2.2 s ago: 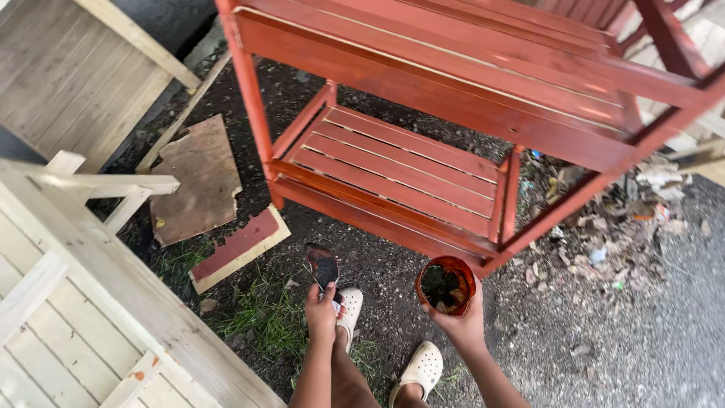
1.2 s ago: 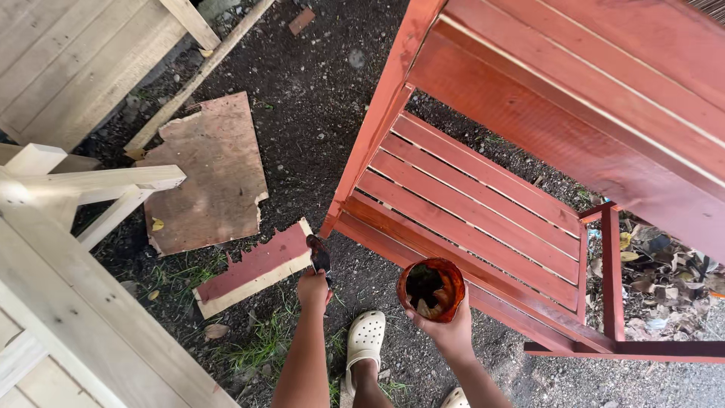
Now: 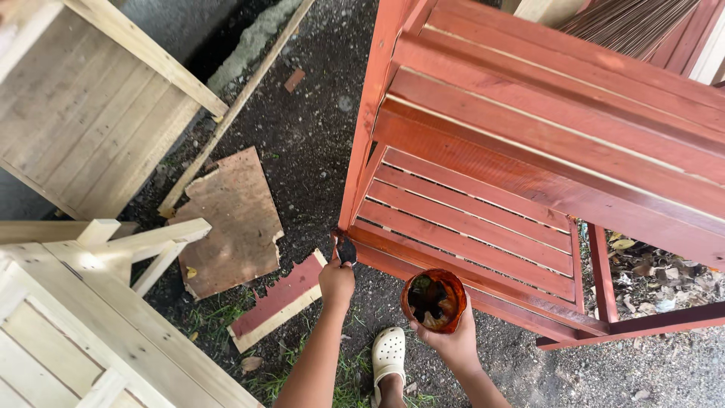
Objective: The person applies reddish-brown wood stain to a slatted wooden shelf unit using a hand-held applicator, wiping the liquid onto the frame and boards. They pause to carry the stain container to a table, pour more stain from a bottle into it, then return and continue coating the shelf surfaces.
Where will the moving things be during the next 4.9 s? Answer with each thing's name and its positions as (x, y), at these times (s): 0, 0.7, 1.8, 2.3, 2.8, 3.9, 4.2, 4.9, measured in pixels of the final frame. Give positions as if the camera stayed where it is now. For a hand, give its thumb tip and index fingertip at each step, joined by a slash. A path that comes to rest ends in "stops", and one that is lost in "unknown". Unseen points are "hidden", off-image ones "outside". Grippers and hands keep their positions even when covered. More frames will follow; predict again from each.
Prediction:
paintbrush wrapped in dark cloth: (346, 250) (342, 229) (353, 119) (369, 14) outside hidden hidden outside
orange plastic stain cup: (434, 301) (446, 289) (490, 221) (528, 150) (558, 46) outside outside (581, 49)
left hand: (348, 262)/(347, 264) (342, 238)/(337, 245) (352, 134)/(350, 154) (357, 43)/(365, 54) outside unknown
right hand: (413, 325)/(443, 286) (424, 312)/(459, 266) (468, 263)/(508, 193) (498, 204)/(552, 114) (518, 119)/(583, 5) outside outside (530, 114)/(600, 14)

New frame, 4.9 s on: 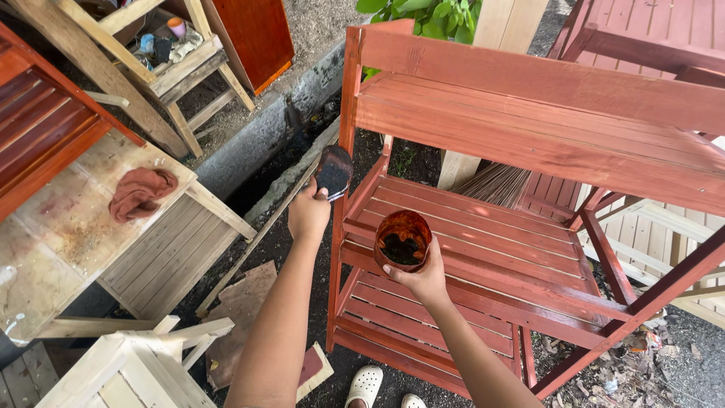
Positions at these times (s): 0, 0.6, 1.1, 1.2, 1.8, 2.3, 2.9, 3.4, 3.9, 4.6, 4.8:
paintbrush wrapped in dark cloth: (332, 177) (331, 242) (332, 260) (332, 264) (332, 302) (325, 338) (325, 353) (323, 368) (331, 359) (327, 309) (328, 287)
orange plastic stain cup: (403, 241) (397, 288) (393, 311) (390, 314) (385, 332) (390, 334) (395, 341) (390, 351) (386, 354) (382, 339) (384, 336)
left hand: (325, 190)/(315, 175) (324, 253)/(316, 241) (326, 273)/(321, 262) (325, 279)/(320, 268) (326, 314)/(320, 305) (322, 349)/(315, 342) (321, 364)/(314, 358) (324, 380)/(323, 383) (328, 370)/(329, 370) (321, 320)/(320, 315) (319, 301)/(317, 293)
right hand: (386, 266)/(412, 228) (384, 313)/(402, 274) (382, 335)/(397, 297) (381, 339)/(395, 301) (375, 357)/(387, 319) (381, 358)/(393, 323) (386, 365)/(399, 328) (382, 373)/(393, 340) (379, 376)/(390, 340) (374, 364)/(387, 325) (375, 361)/(391, 321)

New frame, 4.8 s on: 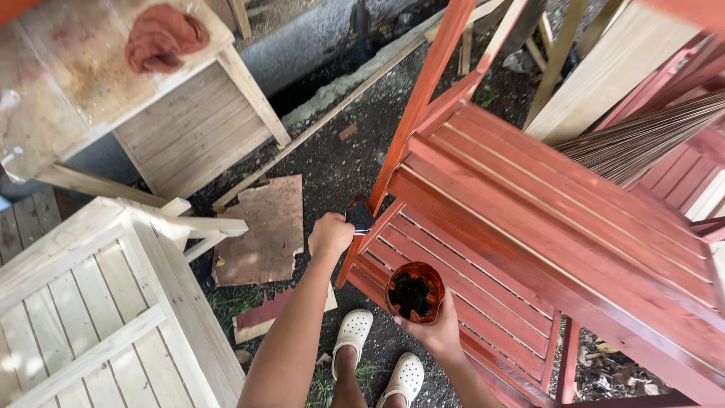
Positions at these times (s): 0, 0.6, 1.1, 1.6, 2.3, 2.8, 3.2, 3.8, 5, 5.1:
paintbrush wrapped in dark cloth: (359, 218) (387, 129) (414, 80) (388, 158) (398, 183) (494, 239) (408, 172) (405, 183) (673, 350) (648, 336)
orange plastic stain cup: (415, 294) (450, 274) (497, 266) (519, 289) (516, 321) (540, 343) (565, 353) (612, 396) outside outside
left hand: (345, 230)/(344, 220) (368, 123)/(370, 136) (390, 112)/(404, 85) (393, 177)/(375, 168) (399, 216)/(404, 203) (498, 242)/(491, 237) (417, 180)/(410, 171) (408, 184)/(412, 177) (669, 349)/(669, 351) (642, 338)/(643, 333)
right hand: (396, 319)/(427, 278) (425, 304)/(467, 254) (462, 290)/(518, 251) (487, 307)/(534, 280) (479, 335)/(532, 315) (499, 357)/(558, 341) (523, 361)/(581, 351) (569, 406)/(630, 390) outside outside

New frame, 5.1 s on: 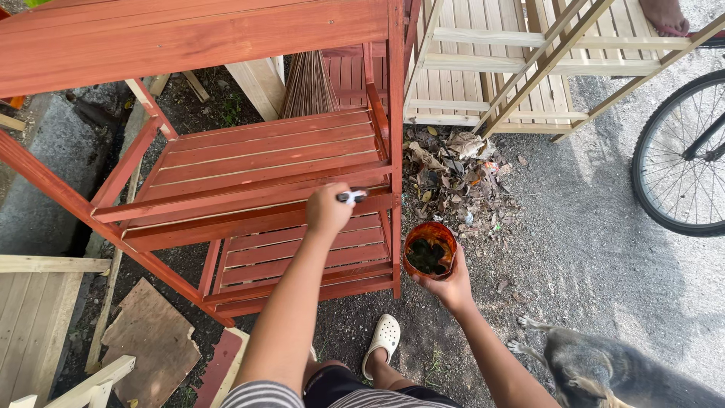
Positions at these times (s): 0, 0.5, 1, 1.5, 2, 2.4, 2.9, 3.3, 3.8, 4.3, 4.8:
paintbrush wrapped in dark cloth: (351, 197) (212, 229) (233, 243) (313, 194) (350, 199) (336, 194) (377, 188) (307, 199) (176, 220) (127, 250) (172, 234)
orange plastic stain cup: (431, 250) (393, 253) (381, 263) (411, 271) (420, 268) (424, 257) (427, 249) (396, 248) (321, 249) (289, 255) (284, 253)
left hand: (351, 201)/(347, 198) (213, 234)/(208, 226) (238, 258)/(234, 248) (285, 202)/(293, 196) (350, 217)/(353, 206) (329, 220)/(328, 219) (379, 213)/(376, 213) (308, 221)/(307, 221) (177, 244)/(183, 241) (124, 257)/(120, 255) (171, 240)/(167, 237)
right hand: (416, 278)/(440, 238) (378, 282)/(402, 242) (361, 289)/(392, 254) (385, 294)/(421, 267) (397, 290)/(434, 259) (405, 278)/(436, 245) (408, 275)/(439, 238) (375, 272)/(407, 236) (302, 277)/(333, 237) (274, 284)/(299, 245) (271, 283)/(294, 241)

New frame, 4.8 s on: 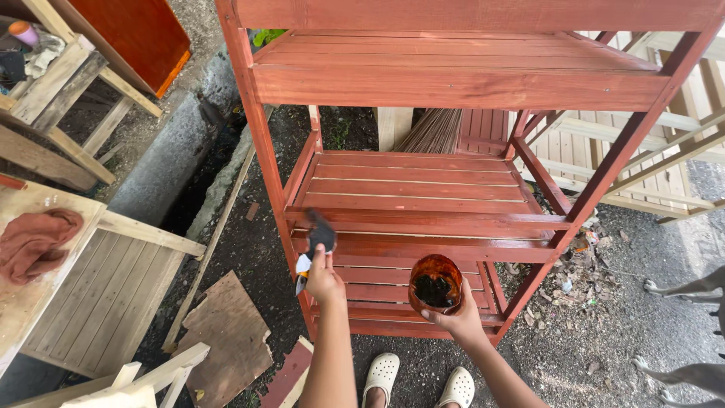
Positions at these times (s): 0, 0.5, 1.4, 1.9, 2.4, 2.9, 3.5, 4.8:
paintbrush wrapped in dark cloth: (316, 243) (326, 245) (355, 243) (442, 243) (463, 241) (309, 236) (372, 238) (438, 228)
orange plastic stain cup: (435, 286) (441, 279) (473, 284) (551, 296) (563, 303) (519, 287) (536, 293) (587, 310)
left hand: (316, 248)/(309, 244) (331, 249)/(321, 249) (362, 248)/(352, 247) (450, 249)/(441, 246) (467, 246)/(457, 242) (307, 237)/(291, 240) (380, 242)/(372, 248) (443, 234)/(436, 227)
right hand: (423, 312)/(442, 275) (429, 307)/(449, 267) (461, 311)/(479, 274) (539, 323)/(555, 283) (551, 328)/(567, 290) (506, 313)/(524, 276) (523, 318)/(543, 280) (571, 331)/(593, 299)

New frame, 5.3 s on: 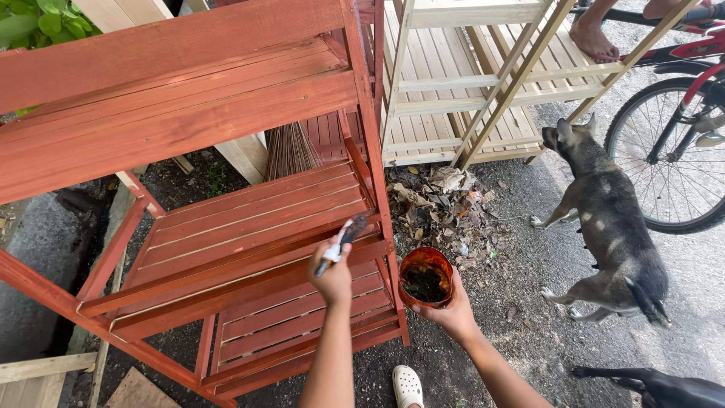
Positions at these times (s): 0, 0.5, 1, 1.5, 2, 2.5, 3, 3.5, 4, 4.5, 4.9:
paintbrush wrapped in dark cloth: (342, 240) (364, 238) (187, 275) (317, 220) (320, 215) (193, 261) (146, 256) (170, 260) (97, 245) (39, 225) (47, 222)
orange plastic stain cup: (426, 279) (428, 282) (414, 273) (432, 270) (417, 275) (353, 296) (314, 303) (308, 292) (310, 285) (283, 273) (269, 276)
left hand: (347, 244)/(336, 244) (369, 241)/(359, 242) (178, 272)/(168, 280) (310, 209)/(300, 212) (313, 203)/(307, 206) (178, 246)/(172, 251) (144, 266)/(141, 258) (160, 269)/(161, 257) (131, 242)/(126, 237) (87, 228)/(82, 232) (89, 230)/(85, 229)
right hand: (414, 309)/(432, 263) (417, 312)/(435, 265) (406, 304)/(436, 245) (423, 301)/(448, 249) (407, 308)/(429, 258) (342, 328)/(362, 279) (301, 337)/(323, 288) (295, 325)/(317, 278) (297, 319)/(320, 272) (270, 308)/(294, 256) (256, 313)/(279, 259)

